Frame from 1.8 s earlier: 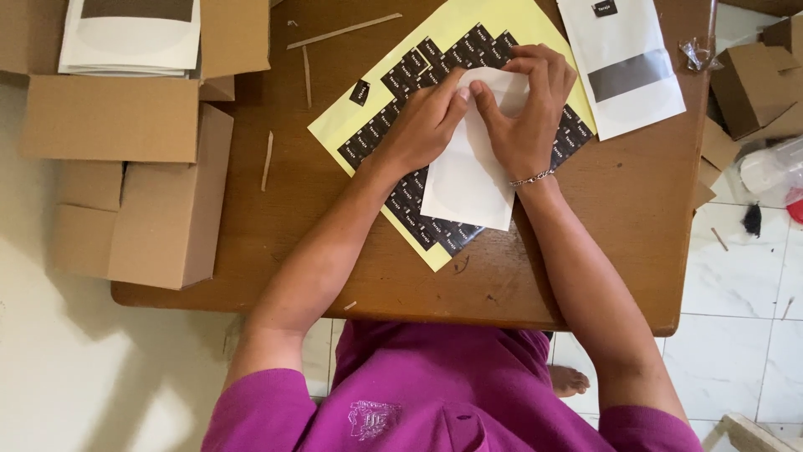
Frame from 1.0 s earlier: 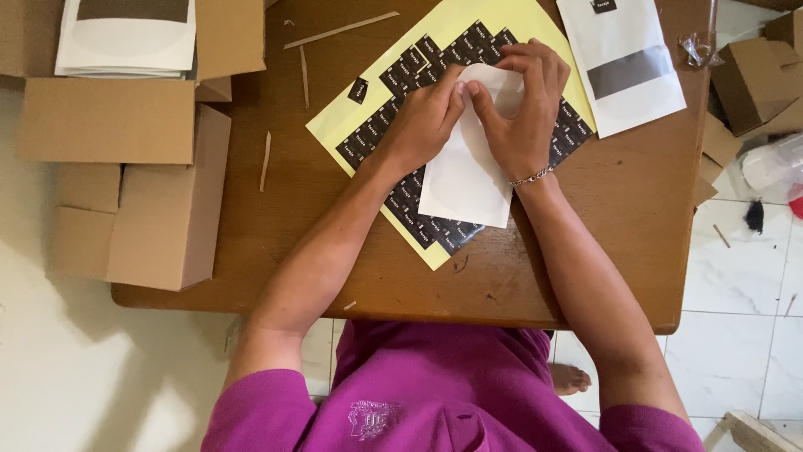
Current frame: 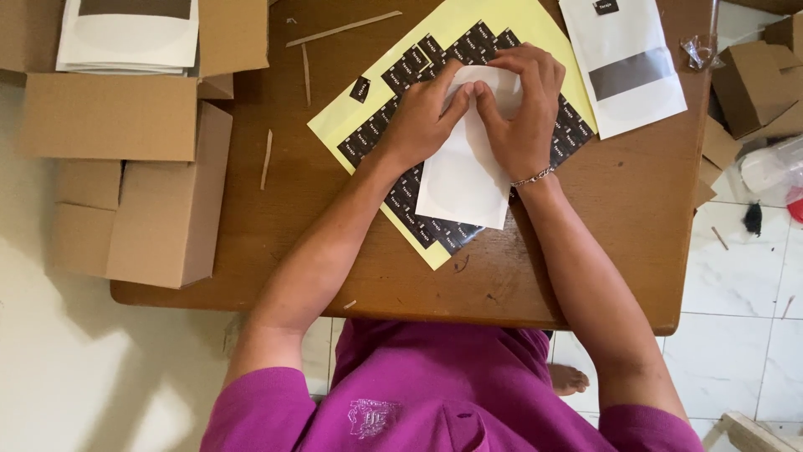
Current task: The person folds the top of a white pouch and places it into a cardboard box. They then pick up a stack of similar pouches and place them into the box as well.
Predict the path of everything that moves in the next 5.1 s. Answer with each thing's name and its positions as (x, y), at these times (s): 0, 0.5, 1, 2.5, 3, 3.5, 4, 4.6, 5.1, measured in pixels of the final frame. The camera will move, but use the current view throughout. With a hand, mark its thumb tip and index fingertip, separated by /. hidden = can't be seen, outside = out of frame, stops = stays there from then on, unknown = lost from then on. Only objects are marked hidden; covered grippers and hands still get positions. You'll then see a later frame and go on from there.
white paper pouch: (472, 147) (473, 141) (470, 141) (470, 140) (465, 143) (465, 138) (465, 139) (460, 135) (456, 136)
left hand: (471, 88)/(464, 93) (468, 84)/(459, 81) (469, 84)/(463, 73) (476, 83)/(469, 90) (481, 89)/(472, 92) (473, 80)/(464, 89) (473, 83)/(468, 85) (472, 80)/(458, 95) (472, 79)/(458, 90)
right hand: (477, 78)/(492, 66) (473, 77)/(524, 40) (476, 80)/(515, 44) (489, 77)/(512, 44) (488, 83)/(508, 47) (489, 76)/(491, 83) (489, 77)/(491, 84) (497, 75)/(492, 93) (496, 78)/(486, 97)

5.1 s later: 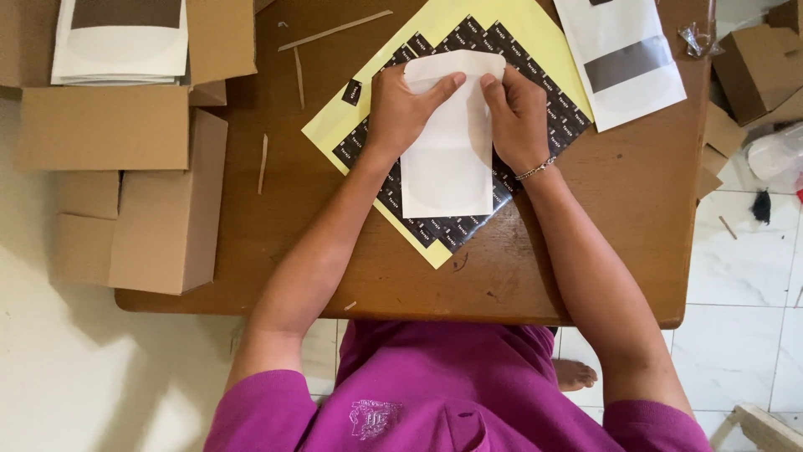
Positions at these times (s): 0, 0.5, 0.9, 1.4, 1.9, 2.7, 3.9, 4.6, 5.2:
white paper pouch: (450, 134) (453, 133) (454, 132) (453, 132) (456, 134) (470, 136) stops
left hand: (464, 76)/(450, 87) (462, 74)/(455, 79) (462, 73)/(455, 80) (458, 75)/(448, 41) (457, 75)/(456, 54) (453, 80)/(451, 83) (447, 76)/(456, 69) (439, 78)/(438, 49) (437, 78)/(441, 52)
right hand: (488, 74)/(480, 94) (499, 73)/(502, 103) (502, 71)/(506, 102) (495, 71)/(504, 104) (482, 73)/(487, 93) (478, 75)/(485, 88) (473, 83)/(490, 105) (484, 76)/(502, 110) (497, 75)/(517, 109)

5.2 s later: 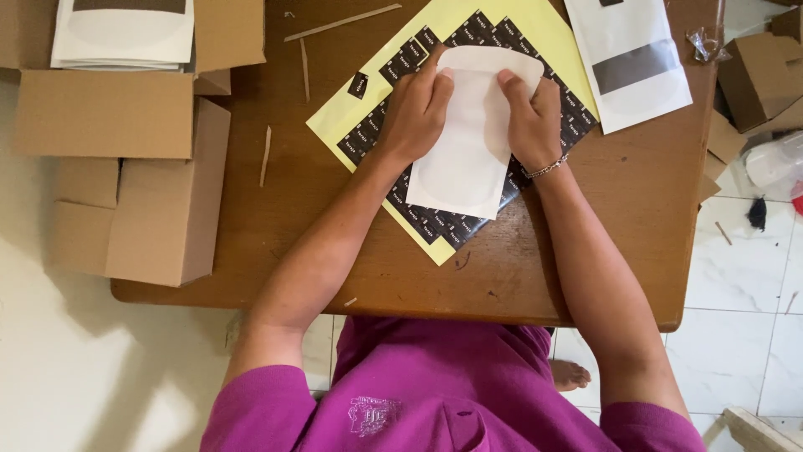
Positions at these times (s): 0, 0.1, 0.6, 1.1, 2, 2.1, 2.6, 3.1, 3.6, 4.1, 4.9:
left hand: (445, 74)/(449, 48) (447, 73)/(455, 54) (449, 68)/(446, 43) (455, 71)/(459, 59) (470, 75)/(465, 69) (469, 75)/(463, 72) (454, 72)/(454, 60) (449, 75)/(450, 48) (459, 76)/(462, 64) (470, 77)/(458, 76) (468, 71)/(455, 66)
right hand: (506, 73)/(524, 107) (505, 73)/(525, 107) (512, 82)/(529, 109) (508, 75)/(522, 108) (488, 70)/(487, 84) (484, 71)/(490, 90) (484, 70)/(490, 83) (494, 69)/(494, 84) (483, 70)/(496, 98) (488, 72)/(493, 96) (505, 78)/(509, 109)

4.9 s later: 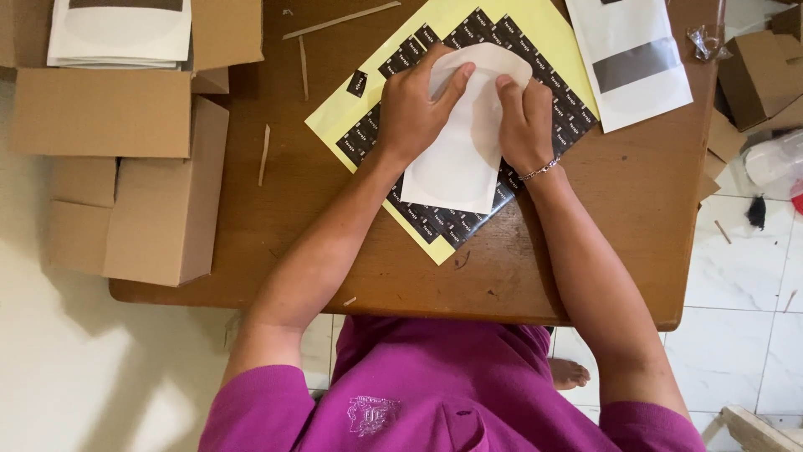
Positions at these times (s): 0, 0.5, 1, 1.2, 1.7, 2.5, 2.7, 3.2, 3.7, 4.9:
white paper pouch: (463, 128) (463, 127) (462, 123) (463, 120) (466, 122) (488, 98) (489, 78) outside hidden outside
left hand: (470, 69)/(456, 64) (463, 69)/(461, 59) (453, 59)/(447, 54) (437, 52)/(433, 75) (444, 52)/(429, 82) (476, 76)/(476, 58) (479, 76)/(474, 56) (448, 78)/(423, 15) unknown
right hand: (506, 76)/(510, 108) (513, 80)/(522, 111) (527, 79)/(534, 110) (527, 75)/(534, 108) (514, 69)/(528, 109) (548, 50)/(534, 88) (541, 50)/(517, 60) (533, 62)/(508, 72) (529, 63)/(494, 62) (506, 68)/(480, 75)

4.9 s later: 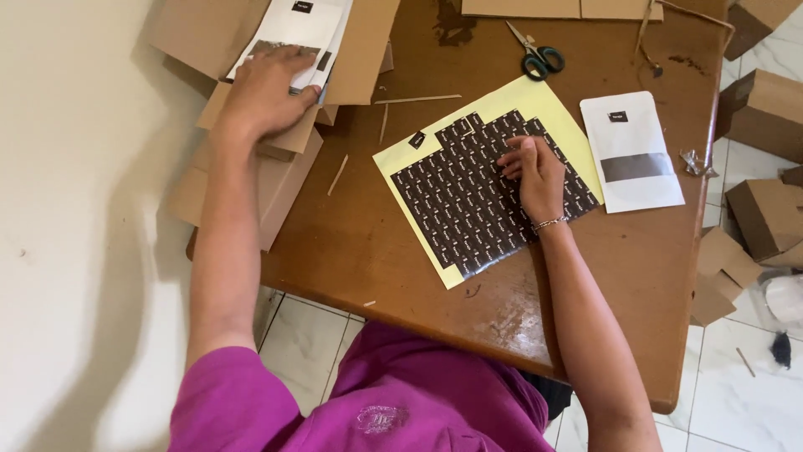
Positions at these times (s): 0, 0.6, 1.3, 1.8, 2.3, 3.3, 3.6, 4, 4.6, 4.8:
stack of white window pouches: (320, 60) (297, 51) (297, 49) hidden hidden (291, 44) (285, 34) (235, 14) (257, 17) (252, 17)
left hand: (318, 88)/(314, 55) (267, 35)/(271, 48) (298, 82)/(290, 65) (262, 57)/(262, 61) (261, 38)/(255, 54) (315, 105)/(293, 37) (313, 91)/(295, 35) (252, 42)/(250, 1) (273, 40)/(268, 3) (268, 36)/(266, 7)
right hand: (526, 140)/(508, 145) (521, 142)/(506, 147) (518, 142)/(505, 146) (516, 144)/(504, 146) (516, 144)/(505, 145) (430, 147)/(428, 139) (351, 101)/(354, 104) (358, 109)/(355, 118) stops

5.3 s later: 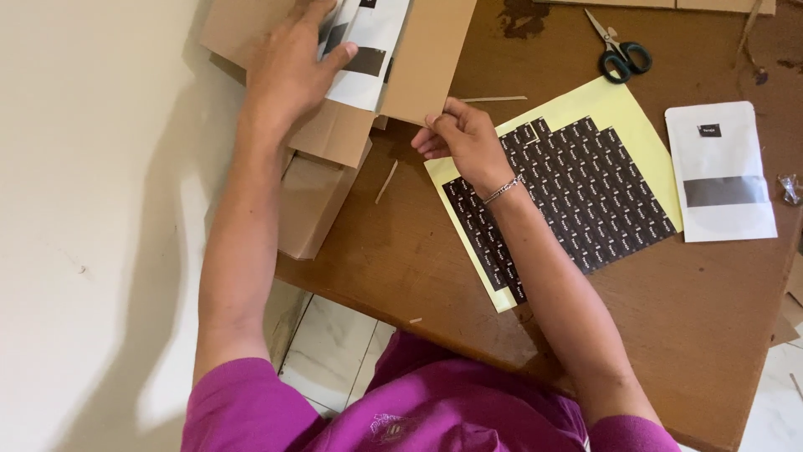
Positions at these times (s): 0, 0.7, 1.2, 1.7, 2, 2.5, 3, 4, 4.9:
stack of white window pouches: (336, 25) (353, 44) (386, 26) (634, 118) (737, 156) (736, 157) (727, 157) (719, 156) (785, 209)
white window pouch: hidden hidden hidden (354, 36) (354, 36) (339, 28) (354, 37) (353, 47) (722, 155)
left hand: (349, 44)/outside (332, 10)/outside (353, 21)/outside (387, 153)/(385, 78) (376, 105)/(377, 84) (346, 71)/(343, 72) (370, 125)/(372, 98) (329, 45)/(326, 51) (599, 222)/(598, 182)
right hand: (430, 117)/(420, 123) (430, 116)/(425, 127) (483, 73)/(510, 34) unknown

